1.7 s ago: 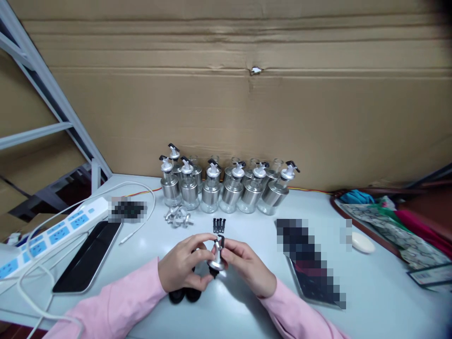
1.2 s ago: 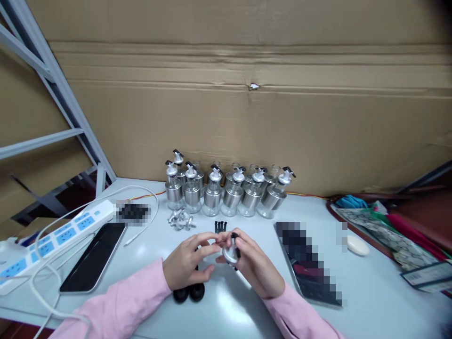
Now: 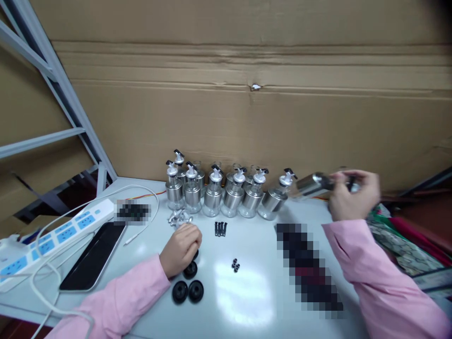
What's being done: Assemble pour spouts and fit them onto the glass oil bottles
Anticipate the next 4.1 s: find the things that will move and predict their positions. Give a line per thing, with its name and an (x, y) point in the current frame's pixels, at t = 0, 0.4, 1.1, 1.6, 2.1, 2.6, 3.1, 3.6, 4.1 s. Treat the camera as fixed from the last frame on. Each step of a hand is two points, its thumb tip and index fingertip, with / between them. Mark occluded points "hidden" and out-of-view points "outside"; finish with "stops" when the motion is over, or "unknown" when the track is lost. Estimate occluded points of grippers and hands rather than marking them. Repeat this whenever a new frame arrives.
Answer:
silver pour spout with black lever and stopper: (347, 184) (329, 236) (253, 247) (227, 227) (218, 230) (225, 238) (370, 185) (288, 178) (286, 179)
glass oil bottle with steel sleeve: (311, 186) (278, 224) (217, 253) (215, 259) (213, 256) (216, 258) (305, 208) (274, 200) (272, 200)
left hand: (196, 239)/(197, 251) (206, 246)/(210, 244) (215, 275)/(217, 244) unknown
right hand: (338, 175)/(341, 174) (305, 217)/(313, 211) (240, 241)/(228, 237) (241, 201)/(221, 226) (227, 211)/(226, 241) (210, 258)/(212, 224) (330, 194)/(331, 180) (276, 185)/(278, 184) (269, 194)/(289, 182)

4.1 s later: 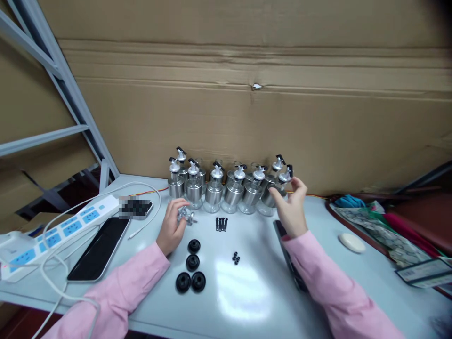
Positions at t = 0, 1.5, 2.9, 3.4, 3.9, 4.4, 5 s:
silver pour spout body: hidden (204, 223) (215, 242) stops
left hand: (183, 215)/(190, 206) (202, 226)/(205, 222) (220, 259)/(212, 242) (218, 253)/(211, 242) stops
right hand: (269, 189)/(289, 178) (237, 229)/(232, 223) (221, 245)/(220, 243) (239, 250)/(234, 254) (237, 247)/(232, 251) (240, 254)/(231, 255) (235, 249)/(230, 246)

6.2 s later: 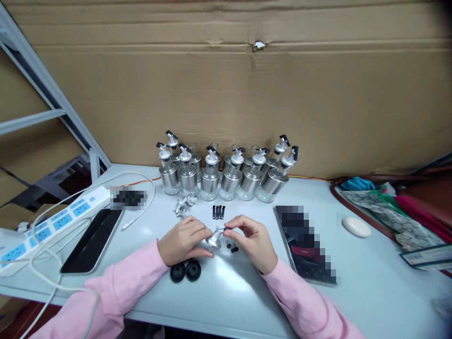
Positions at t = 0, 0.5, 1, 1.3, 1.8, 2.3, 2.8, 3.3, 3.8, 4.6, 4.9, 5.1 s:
silver pour spout body: (215, 238) (215, 238) (216, 236) (221, 232) (229, 226) (224, 232) (225, 229) (221, 240) (225, 233) (223, 222) stops
black ribbed rubber stopper: hidden hidden hidden hidden (190, 235) (199, 238) (204, 236) (209, 233) (210, 233) (209, 230) stops
left hand: (215, 258)/(213, 238) (213, 255)/(212, 236) (211, 258)/(213, 235) (196, 233)/(203, 223) (187, 233)/(191, 232) (192, 229)/(192, 231) (201, 236)/(207, 234) (204, 234)/(207, 236) (203, 232)/(203, 234) stops
right hand: (222, 232)/(225, 229) (221, 236)/(226, 232) (229, 228)/(217, 220) (232, 220)/(222, 225) (240, 210)/(229, 216) (233, 216)/(223, 222) (234, 215)/(223, 220) (230, 222)/(220, 232) (235, 215)/(226, 223) (235, 212)/(225, 215) stops

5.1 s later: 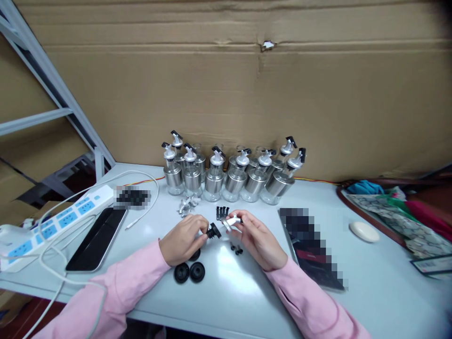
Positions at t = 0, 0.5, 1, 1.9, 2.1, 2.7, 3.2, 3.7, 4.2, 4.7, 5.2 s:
silver pour spout body: (230, 222) (228, 222) (222, 230) (221, 228) (221, 226) (218, 232) (219, 233) (216, 231) stops
black ribbed rubber stopper: (213, 231) (213, 233) (213, 236) (218, 239) (220, 237) (217, 241) stops
left hand: (204, 235)/(205, 237) (206, 235)/(207, 238) (205, 239)/(214, 224) (215, 246)/(216, 238) (215, 248)/(215, 237) (214, 251)/(220, 229) (209, 250)/(221, 233) (209, 249)/(214, 233) (211, 250)/(214, 234) (208, 248)/(219, 233) (210, 249)/(214, 235)
right hand: (242, 215)/(232, 216) (242, 215)/(232, 217) (236, 222)/(228, 221) (215, 250)/(220, 229) (217, 248)/(218, 227) (217, 251)/(214, 227) (216, 253)/(215, 233) (223, 252)/(217, 232) stops

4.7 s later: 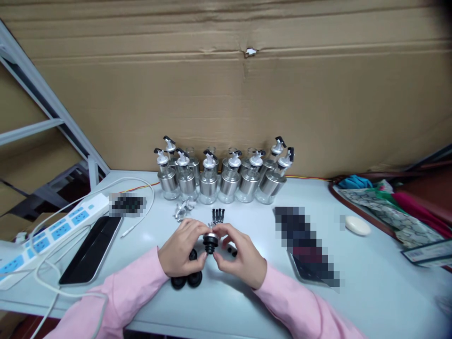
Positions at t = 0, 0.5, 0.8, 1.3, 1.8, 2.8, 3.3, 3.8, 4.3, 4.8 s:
small black spout cap: hidden hidden hidden hidden hidden hidden (207, 222) (207, 223) (211, 228) (211, 230)
black ribbed rubber stopper: (210, 245) (212, 243) (212, 242) (210, 246) (210, 249) (212, 246) (204, 242) (198, 240) (197, 241) (197, 244)
black spout lever: (222, 216) (222, 216) (222, 216) (222, 216) (222, 216) (222, 216) (222, 216) (223, 218) (233, 225) (221, 226)
left hand: (204, 252)/(214, 235) (206, 252)/(209, 238) (207, 252)/(211, 237) (203, 255)/(208, 242) (202, 257)/(206, 248) (205, 248)/(211, 240) (204, 245)/(216, 237) (199, 242)/(205, 217) (195, 244)/(212, 225) (198, 247)/(212, 220)
right hand: (219, 255)/(211, 234) (219, 255)/(211, 236) (219, 253)/(212, 235) (220, 257)/(211, 237) (221, 259)/(211, 243) (220, 253)/(217, 243) (219, 237)/(215, 227) (223, 235)/(222, 229) (240, 227)/(237, 230) (223, 234)/(230, 234)

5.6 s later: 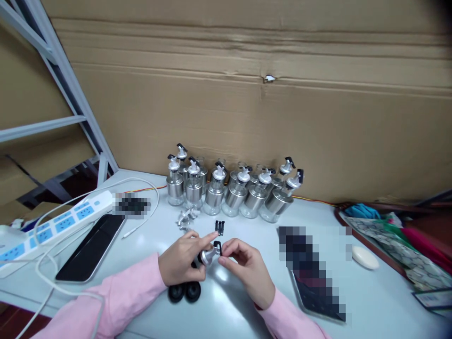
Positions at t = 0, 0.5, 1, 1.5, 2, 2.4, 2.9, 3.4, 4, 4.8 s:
silver pour spout body: (208, 254) (210, 256) (210, 260) (213, 259) (223, 254) hidden hidden hidden hidden hidden
black ribbed rubber stopper: (200, 258) (200, 261) (200, 262) (204, 259) (214, 254) hidden hidden hidden hidden hidden
black spout lever: (218, 248) (219, 250) (219, 251) (226, 257) (233, 253) hidden hidden hidden hidden hidden
glass oil bottle with steel sleeve: (251, 189) (251, 189) (251, 189) (251, 189) (251, 189) (251, 189) (271, 171) (307, 137) (214, 242) (214, 247)
left hand: (199, 261)/(219, 235) (200, 264)/(222, 244) (201, 265)/(223, 239) (203, 261)/(218, 251) (207, 261)/(216, 246) (204, 254)/(213, 240) (203, 251)/(211, 241) (196, 236)/(196, 215) (214, 263)/(213, 233) (213, 272)/(214, 240)
right hand: (217, 258)/(226, 260) (216, 263)/(223, 248) (213, 266)/(217, 253) (215, 274)/(219, 258) (229, 256)/(231, 251) (293, 155)/(289, 170) (261, 169)/(262, 168) (297, 157)/(288, 165) (222, 234)/(219, 234) (232, 196)/(232, 228)

